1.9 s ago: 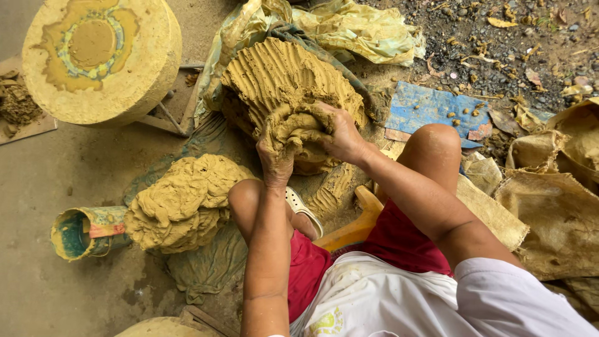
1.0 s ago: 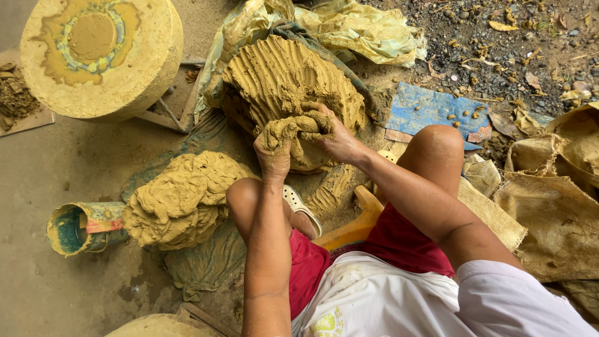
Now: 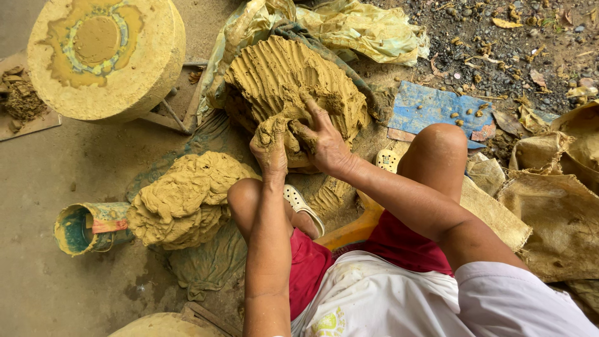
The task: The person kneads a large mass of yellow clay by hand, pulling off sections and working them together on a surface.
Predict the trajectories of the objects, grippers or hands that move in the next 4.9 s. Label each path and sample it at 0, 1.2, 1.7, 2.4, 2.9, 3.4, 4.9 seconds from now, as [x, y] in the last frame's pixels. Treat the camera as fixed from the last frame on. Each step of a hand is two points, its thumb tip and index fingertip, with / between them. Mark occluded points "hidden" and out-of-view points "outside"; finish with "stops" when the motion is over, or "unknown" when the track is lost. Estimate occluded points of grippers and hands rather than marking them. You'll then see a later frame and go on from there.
hand-sized lump of yellow clay: [285, 137] [280, 135] [288, 132] [297, 134] [287, 142] [291, 131] [300, 129]
left hand: [281, 123]/[278, 116] [267, 125]/[263, 121] [259, 128]/[272, 113] [286, 140]/[286, 118] [257, 125]/[267, 124] [266, 128]/[272, 112] [261, 136]/[264, 121]
right hand: [322, 142]/[300, 110] [375, 69]/[392, 46] [295, 148]/[303, 99] [315, 140]/[305, 107] [305, 162]/[302, 89] [294, 141]/[299, 109] [322, 133]/[337, 105]

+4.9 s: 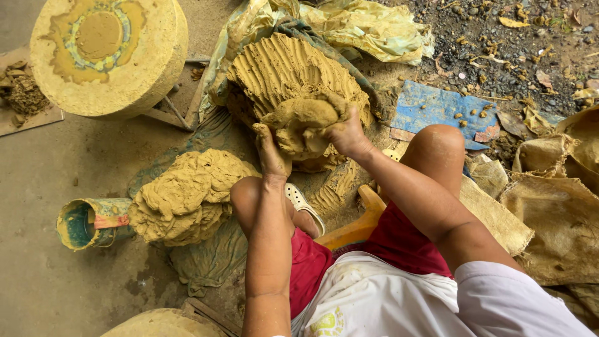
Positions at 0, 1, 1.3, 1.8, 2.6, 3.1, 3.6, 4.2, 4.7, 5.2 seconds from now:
hand-sized lump of yellow clay: [299, 126] [280, 130] [282, 129] [265, 133] [287, 129] [301, 134] [272, 140] [276, 140] [282, 148] [281, 144]
left hand: [260, 133]/[263, 119] [264, 123]/[265, 120] [272, 125]/[268, 123] [250, 126]/[247, 125] [256, 132]/[261, 110] [293, 142]/[287, 127] [256, 130]/[249, 120] [262, 127]/[259, 125] [272, 132]/[268, 126] [255, 131]/[254, 123]
right hand: [321, 130]/[337, 101] [299, 135]/[300, 121] [297, 148]/[299, 129] [326, 149]/[317, 144] [298, 145]/[317, 105] [316, 134]/[334, 102] [295, 145]/[290, 130] [308, 135]/[291, 124] [323, 155]/[306, 146] [353, 156]/[340, 157]

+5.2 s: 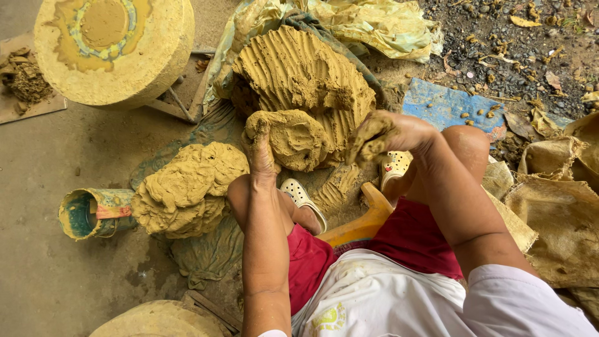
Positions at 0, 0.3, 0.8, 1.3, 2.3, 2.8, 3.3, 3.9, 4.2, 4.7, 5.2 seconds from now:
hand-sized lump of yellow clay: [291, 139] [293, 139] [293, 134] [295, 128] [313, 129] [296, 125] [308, 127] [314, 135] [299, 129] [305, 127] [321, 108]
left hand: [267, 125]/[266, 117] [264, 126]/[266, 111] [260, 126]/[265, 113] [259, 124]/[270, 107] [300, 133]/[297, 118] [265, 123]/[270, 116] [279, 129]/[286, 106] [313, 131]/[311, 124] [273, 124]/[282, 119] [275, 122]/[283, 109] [316, 127]/[279, 96]
right hand: [364, 155]/[351, 155] [354, 104]/[369, 51] [364, 130]/[351, 121] [324, 161]/[328, 89] [328, 125]/[322, 109] [317, 156]/[326, 78] [315, 120]/[321, 96] [334, 140]/[325, 97] [324, 160]/[328, 78] [315, 136]/[321, 104] [338, 115]/[353, 101]

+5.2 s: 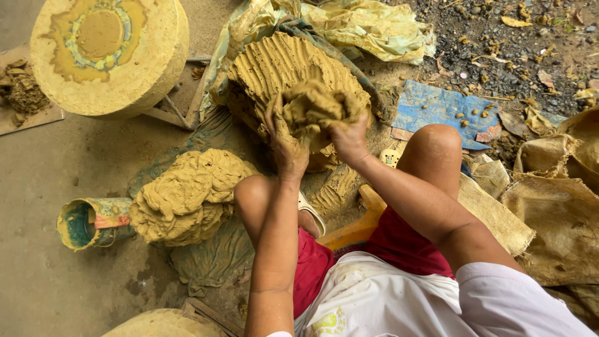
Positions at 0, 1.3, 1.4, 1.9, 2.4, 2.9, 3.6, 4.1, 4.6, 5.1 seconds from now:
hand-sized lump of yellow clay: [314, 112] [289, 141] [280, 136] [279, 135] [280, 138] [279, 139] [287, 139] [314, 128] [293, 132] [306, 124]
left hand: [308, 131]/[271, 101] [259, 131]/[266, 117] [247, 133]/[260, 117] [237, 145]/[238, 128] [243, 142]/[248, 126] [235, 142]/[235, 132] [245, 144]/[246, 126] [275, 151]/[258, 114] [279, 133]/[272, 123] [279, 130]/[278, 123]
right hand: [330, 119]/[345, 105] [314, 136]/[322, 91] [307, 142]/[307, 112] [303, 163]/[297, 136] [316, 163]/[291, 137] [323, 159]/[316, 152] [333, 112]/[337, 80] [330, 118]/[332, 100] [319, 147]/[326, 70] [337, 128]/[340, 102]

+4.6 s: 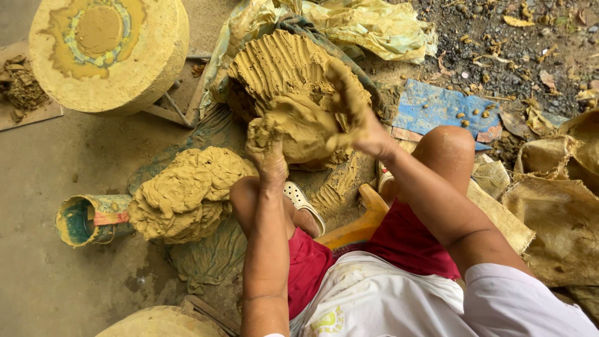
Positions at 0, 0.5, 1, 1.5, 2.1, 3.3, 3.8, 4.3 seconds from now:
hand-sized lump of yellow clay: [295, 129] [307, 121] [311, 133] [290, 132] [311, 125] [305, 120] [301, 138] [310, 122]
left hand: [280, 130]/[273, 120] [280, 127]/[279, 119] [308, 146]/[299, 114] [253, 133]/[259, 119] [290, 139]/[269, 109] [281, 138]/[275, 120] [296, 131]/[291, 119] [264, 147]/[272, 112]
right hand: [321, 145]/[328, 66] [338, 125]/[342, 99] [338, 131]/[347, 101] [308, 156]/[330, 78] [331, 120]/[335, 97] [329, 124]/[335, 96] [328, 142]/[323, 93] [350, 110]/[336, 93]

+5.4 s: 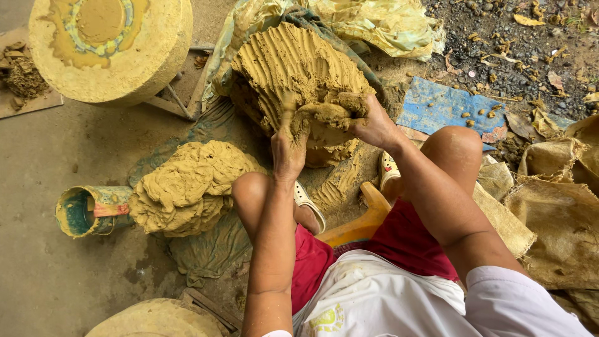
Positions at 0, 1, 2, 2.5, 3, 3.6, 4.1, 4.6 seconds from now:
hand-sized lump of yellow clay: [323, 123] [321, 128] [324, 126] [323, 131] [320, 131] [315, 137] [324, 127] [296, 121]
left hand: [307, 125]/[299, 109] [297, 127]/[299, 111] [318, 136]/[309, 117] [316, 135]/[309, 123] [317, 138]/[302, 107] [311, 130]/[308, 120] [299, 130]/[271, 102] [281, 122]/[277, 105]
right hand: [346, 123]/[351, 93] [336, 125]/[340, 112] [337, 122]/[348, 111] [337, 124]/[343, 112] [338, 146]/[331, 115] [337, 148]/[327, 115] [337, 130]/[330, 108] [315, 155]/[313, 131]

